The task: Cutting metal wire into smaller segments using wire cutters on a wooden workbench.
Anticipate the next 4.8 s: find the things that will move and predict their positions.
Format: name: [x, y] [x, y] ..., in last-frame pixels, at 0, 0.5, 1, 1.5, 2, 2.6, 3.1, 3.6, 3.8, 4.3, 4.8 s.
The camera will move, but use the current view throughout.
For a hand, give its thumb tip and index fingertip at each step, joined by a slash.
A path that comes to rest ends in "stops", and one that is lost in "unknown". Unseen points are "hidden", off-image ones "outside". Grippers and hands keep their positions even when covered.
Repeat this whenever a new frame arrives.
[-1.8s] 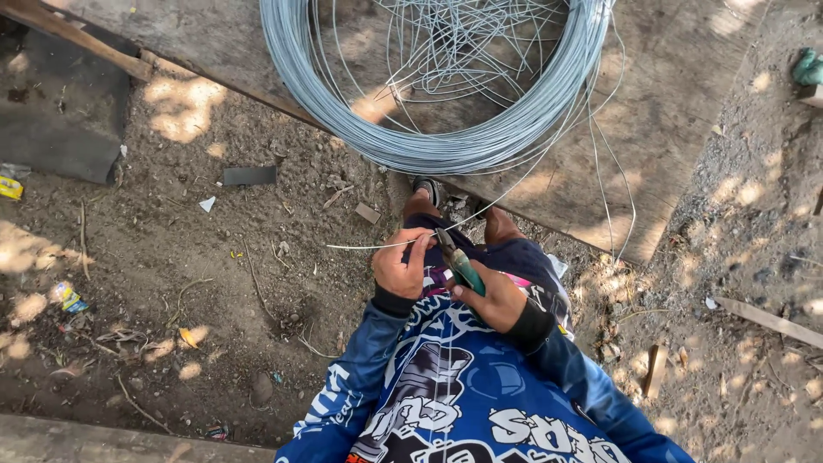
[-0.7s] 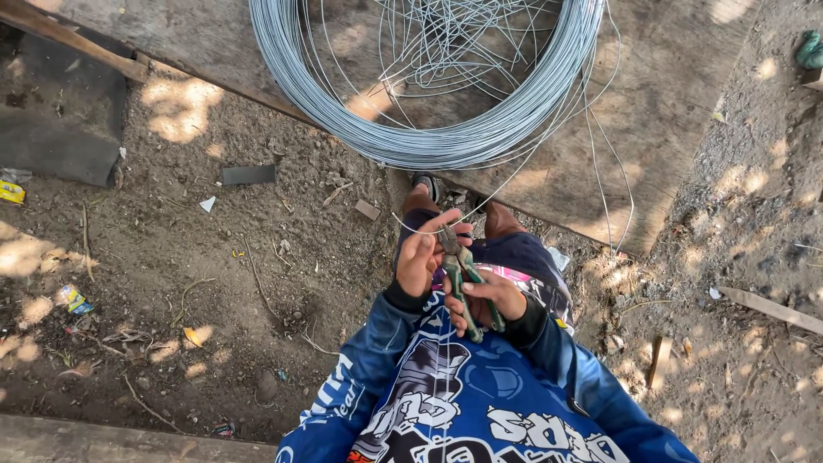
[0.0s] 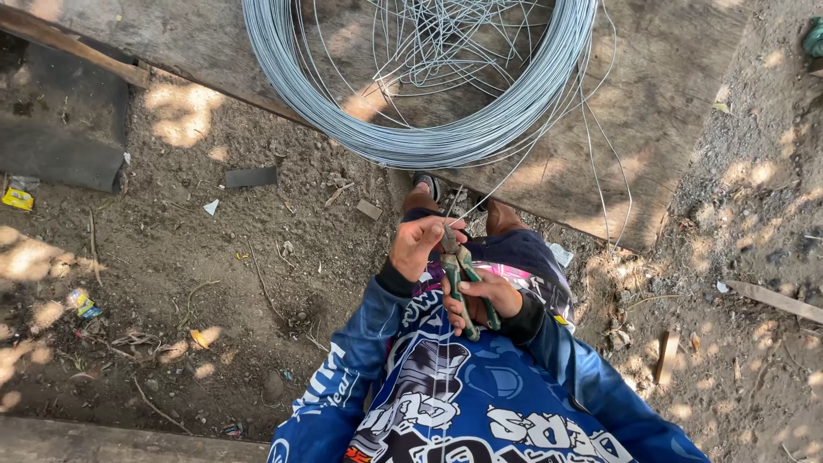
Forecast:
green-handled wire cutters: [459, 270] [452, 271] [452, 271] [451, 270] [456, 268] [517, 256] [500, 239] [494, 230] [492, 227] [492, 227] [485, 226]
long strand of metal wire: [495, 190] [500, 195] [500, 196] [500, 195] [504, 193] [525, 168] [503, 177] [502, 176] [503, 181] [502, 183] [506, 172]
left hand: [446, 225]/[465, 225] [457, 213]/[459, 235] [458, 214]/[458, 236] [458, 212]/[458, 235] [466, 211]/[465, 233] [493, 186]/[500, 204] [459, 209]/[476, 206] [451, 213]/[468, 210] [449, 218]/[466, 218] [451, 215]/[469, 214] [452, 202]/[471, 193]
right hand: [460, 286]/[443, 291] [447, 286]/[438, 287] [445, 284]/[440, 289] [445, 283]/[441, 288] [447, 283]/[444, 285] [499, 286]/[489, 261] [493, 263]/[500, 264] [486, 253]/[496, 246] [485, 249]/[487, 221] [487, 250]/[488, 216] [476, 251]/[484, 206]

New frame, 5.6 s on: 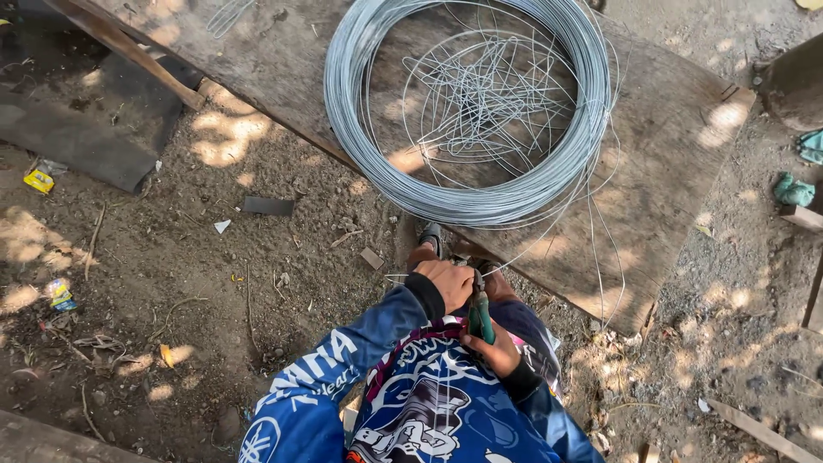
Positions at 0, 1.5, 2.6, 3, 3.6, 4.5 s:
long strand of metal wire: [521, 255] [518, 264] [522, 264] [521, 263] [522, 260] [355, 194]
short bent wire piece: [418, 275] [409, 279] [415, 279] [414, 281] [415, 280] [408, 290]
right hand: [464, 338]/[465, 329] [469, 333]/[472, 333] [464, 329]/[467, 322] [472, 332]/[470, 315] [471, 322]/[477, 330] [482, 328]/[486, 330]

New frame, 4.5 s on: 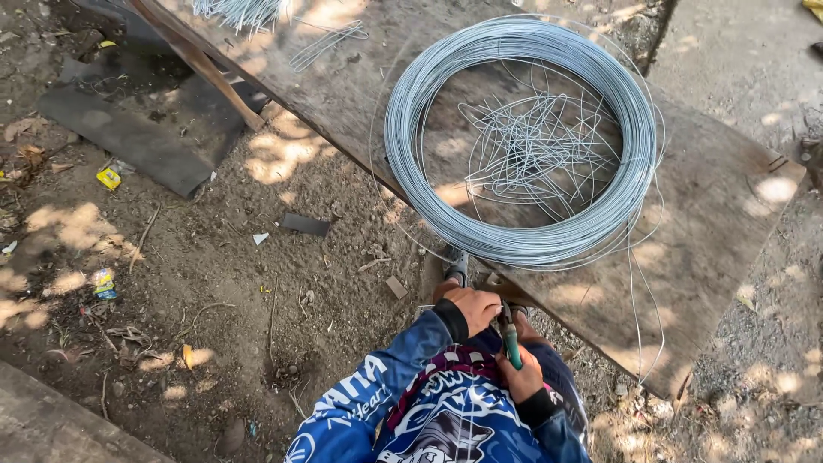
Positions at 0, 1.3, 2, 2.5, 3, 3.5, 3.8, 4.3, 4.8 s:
green-handled wire cutters: [509, 338] [533, 348] [533, 339] [527, 338] [534, 335] [536, 341] [540, 337] [548, 338] [530, 357]
long strand of metal wire: [392, 219] [392, 219] hidden hidden [400, 205] [390, 179] [374, 167] [338, 173] [338, 179]
left hand: [500, 308]/[492, 312] [502, 287]/[499, 292] [503, 178]/[502, 145] [400, 214]/[400, 214] [413, 192]/[409, 198] [409, 200]/[406, 199] [404, 208]/[391, 183] [352, 193]/[350, 170] [344, 198]/[367, 198]
right hand: [499, 357]/[503, 359] [518, 352]/[512, 352] [520, 338]/[515, 340] [516, 340]/[510, 344] [523, 337]/[519, 339] [528, 341]/[522, 341] [532, 339]/[525, 338] [538, 344]/[529, 347] [521, 378]/[521, 378]

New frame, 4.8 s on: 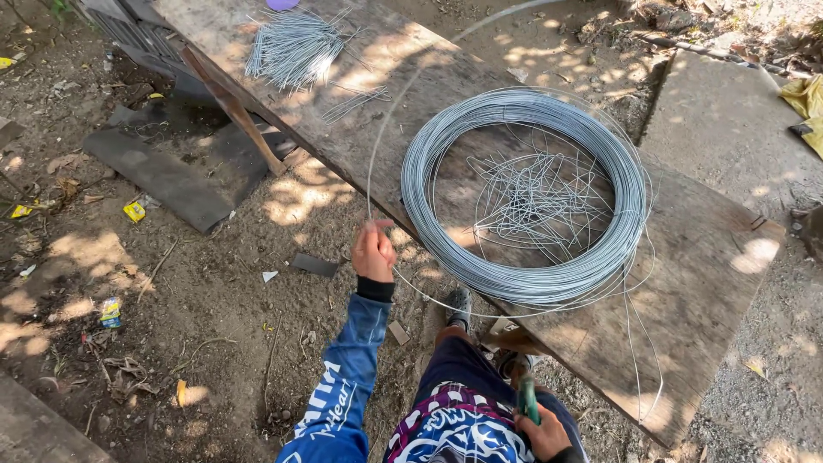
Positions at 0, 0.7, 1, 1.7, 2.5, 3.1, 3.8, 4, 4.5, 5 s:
green-handled wire cutters: [527, 399] [627, 327] [492, 353] [518, 360] [511, 355] [478, 338] [486, 340] [493, 336] [493, 384] [504, 332]
long strand of metal wire: [369, 206] [427, 302] [462, 337] [419, 351] [443, 330] [423, 346] [413, 328] [431, 319] [414, 318] [402, 187]
left hand: [371, 223]/[392, 225] [439, 342]/[459, 349] [470, 396]/[479, 420] [500, 342]/[501, 347] [454, 314]/[454, 315] [397, 417]/[391, 416] [394, 425]/[390, 421] [401, 413]/[398, 409] [426, 358]/[424, 355] [402, 198]/[410, 194]
right hand: [517, 419]/[517, 420] [588, 348]/[590, 328] [473, 395]/[468, 386] [510, 377]/[502, 372] [502, 348]/[500, 361] [476, 352]/[494, 346] [478, 349]/[488, 347] [487, 344]/[499, 341] [506, 389]/[511, 387] [506, 343]/[520, 337]

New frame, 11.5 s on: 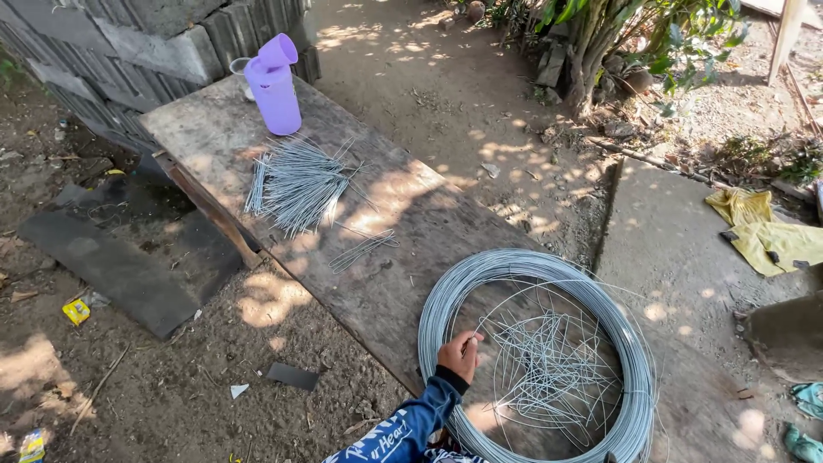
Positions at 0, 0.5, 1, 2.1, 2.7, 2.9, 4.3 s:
green-handled wire cutters: hidden hidden outside [676, 408] [580, 440] [549, 430] [547, 440]
long strand of metal wire: [489, 316] [494, 316] [554, 332] [600, 353] [563, 338] [563, 339] [591, 382]
left hand: [472, 338]/[482, 340] [475, 340]/[483, 341] [489, 367]/[497, 370] [558, 334]/[549, 335] [510, 322]/[499, 328] [516, 328]/[506, 331] [541, 356]/[533, 355]

